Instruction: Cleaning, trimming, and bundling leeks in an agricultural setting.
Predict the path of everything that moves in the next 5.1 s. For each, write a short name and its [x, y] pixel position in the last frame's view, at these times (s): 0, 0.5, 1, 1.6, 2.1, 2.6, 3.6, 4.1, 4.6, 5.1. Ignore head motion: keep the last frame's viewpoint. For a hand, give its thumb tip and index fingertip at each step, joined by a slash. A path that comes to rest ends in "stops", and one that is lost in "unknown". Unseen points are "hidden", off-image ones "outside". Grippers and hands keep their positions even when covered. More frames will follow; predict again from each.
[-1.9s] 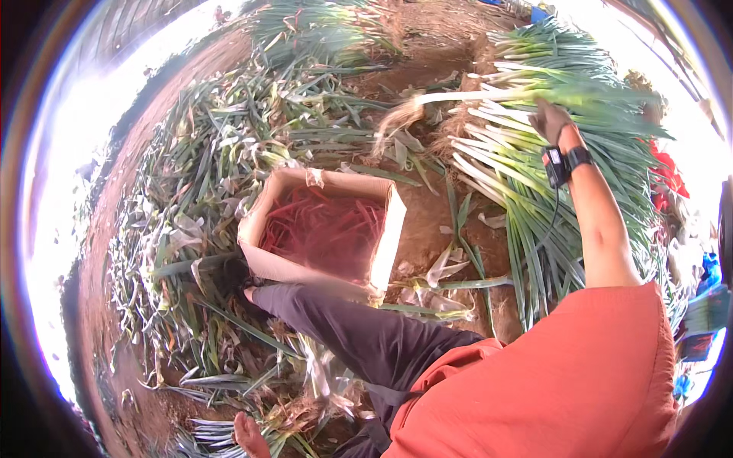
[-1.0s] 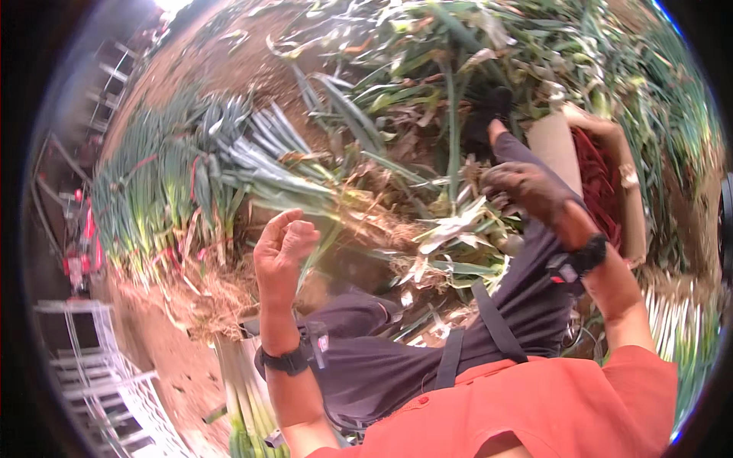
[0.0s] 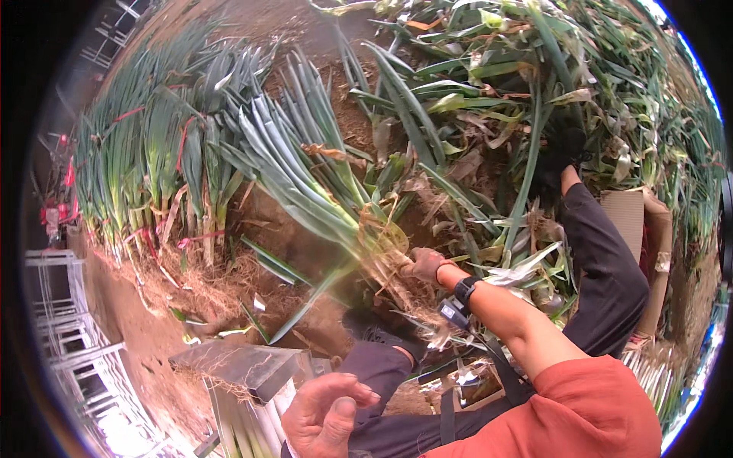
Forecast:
long leek with curved white stalk: [349, 212] [410, 185] [308, 294] [276, 346] [243, 388] [234, 344] [203, 401] [223, 408] [223, 369] [229, 418]
left hand: [351, 401]/[352, 375] [342, 373]/[345, 350] [286, 305]/[311, 273] outside/[275, 423] [144, 376]/[189, 334] [190, 372]/[206, 317] [127, 394]/[158, 385] [133, 434]/[192, 404] outside/[125, 365] [138, 454]/[144, 372]
right hand: [402, 269]/[412, 259] [462, 283]/[450, 263] [464, 371]/[454, 355] [445, 298]/[442, 283] [501, 243]/[494, 220] [409, 273]/[391, 272] [518, 276]/[514, 275] [422, 377]/[412, 333] [477, 279]/[486, 268] [487, 282]/[476, 259]

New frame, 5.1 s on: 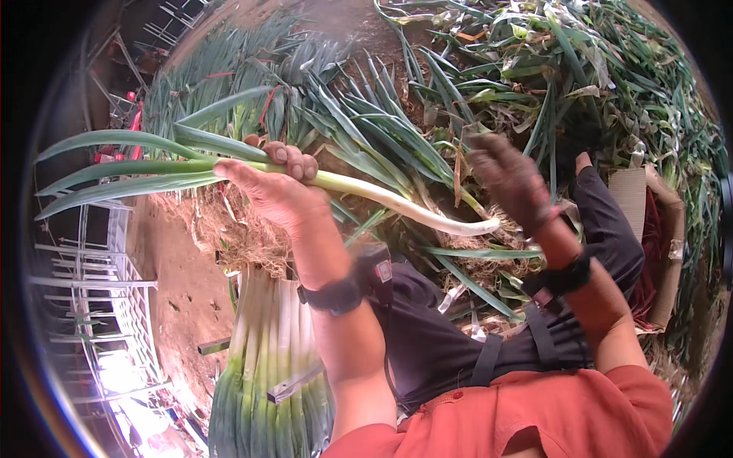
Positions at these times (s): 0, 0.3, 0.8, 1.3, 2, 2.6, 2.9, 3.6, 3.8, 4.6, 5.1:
long leek with curved white stalk: [300, 175] [304, 175] [300, 183] [305, 179] [294, 195] [293, 201] [304, 192] [297, 200] [318, 193] [314, 199] [310, 200]
left hand: [214, 169]/[260, 137] [229, 159]/[267, 144] [213, 174]/[258, 146] [215, 186]/[258, 143] [198, 207]/[233, 169] [210, 177]/[252, 170] [234, 154]/[262, 161] [216, 168]/[245, 174] [230, 158]/[263, 171] [227, 156]/[260, 172] [226, 157]/[248, 175]
right hand: [482, 157]/[477, 147] [391, 168]/[404, 163] [396, 186]/[390, 184] [467, 161]/[461, 163] [581, 176]/[577, 175] [572, 179]/[574, 176] [447, 194]/[436, 182] [487, 168]/[490, 167] [519, 187]/[529, 186] [492, 195]/[483, 192] [496, 230]/[502, 239]

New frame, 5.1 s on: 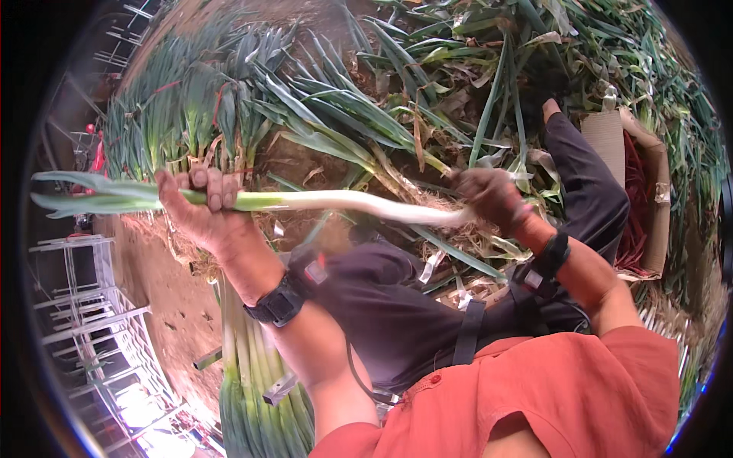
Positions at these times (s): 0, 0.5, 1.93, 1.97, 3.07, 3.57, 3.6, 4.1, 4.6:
leek with straight white stalk: [401, 140] [401, 140] hidden hidden [403, 142] [381, 93] [381, 92] [391, 150] [393, 144]
left hand: [151, 180]/[177, 191] [189, 145]/[203, 151] [345, 124]/[351, 122] [347, 125]/[351, 126] [271, 176]/[291, 173] [304, 167]/[318, 163] [314, 163]/[326, 160] [395, 162]/[407, 165] [392, 188]/[414, 190]
right hand: [458, 192]/[466, 200] [432, 202]/[423, 161] [640, 308]/[637, 306] [643, 303]/[640, 301] [461, 182]/[465, 178] [433, 153]/[435, 163] [432, 157]/[435, 166] [474, 228]/[475, 212] [487, 196]/[469, 211]

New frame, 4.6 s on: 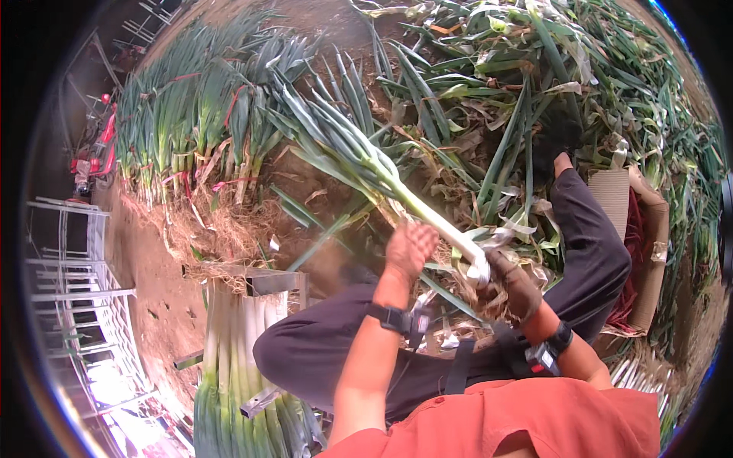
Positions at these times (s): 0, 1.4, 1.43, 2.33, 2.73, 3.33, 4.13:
left hand: [392, 228]/[413, 232] [409, 208]/[410, 209] [409, 210]/[408, 210] [452, 243]/[455, 252] [416, 206]/[424, 220] [397, 207]/[418, 212] [464, 240]/[463, 249]
right hand: [485, 251]/[465, 263] [473, 272]/[474, 277] [471, 272]/[472, 276] [488, 250]/[493, 238] [470, 271]/[478, 258] [459, 275]/[466, 261] [474, 257]/[475, 252]

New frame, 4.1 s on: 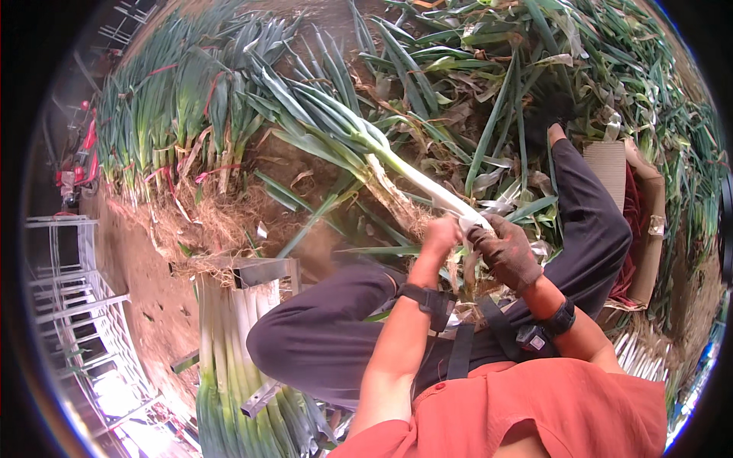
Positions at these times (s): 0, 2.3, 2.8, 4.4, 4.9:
leek with straight white stalk: [389, 159] [339, 157] [367, 183] [367, 187] [445, 158]
left hand: [460, 214]/[459, 224] [344, 153]/[350, 161] [384, 186]/[388, 188] [377, 183]/[380, 188] [464, 199]/[460, 198]
right hand: [474, 230]/[474, 225] [538, 225]/[530, 225] [415, 214]/[428, 212] [475, 234]/[477, 231] [475, 175]/[470, 146]

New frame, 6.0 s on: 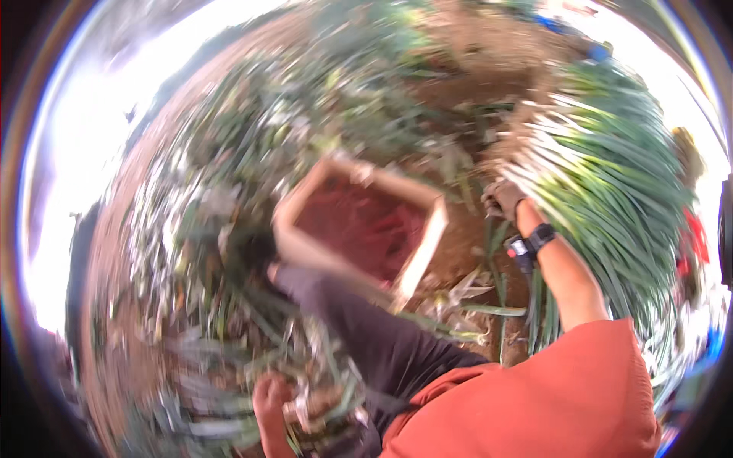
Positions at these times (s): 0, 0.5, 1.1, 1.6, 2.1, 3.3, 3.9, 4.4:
thick leek with bushy roots: [236, 420] [236, 420] [256, 407] [221, 421] [244, 427] [254, 419] [251, 422] [254, 427]
left hand: [275, 380]/[279, 380] outside outside [272, 436]/[284, 432] [253, 418]/[256, 404] [270, 411]/[270, 403] [289, 399]/[289, 391] [269, 420]/[274, 413]
right hand: [491, 199]/[490, 202] [273, 364]/[277, 365] [307, 406]/[306, 396] [264, 400]/[271, 398] [319, 406]/[310, 398] [324, 399]/[326, 396] [309, 400]/[314, 407] [316, 405]/[325, 401]

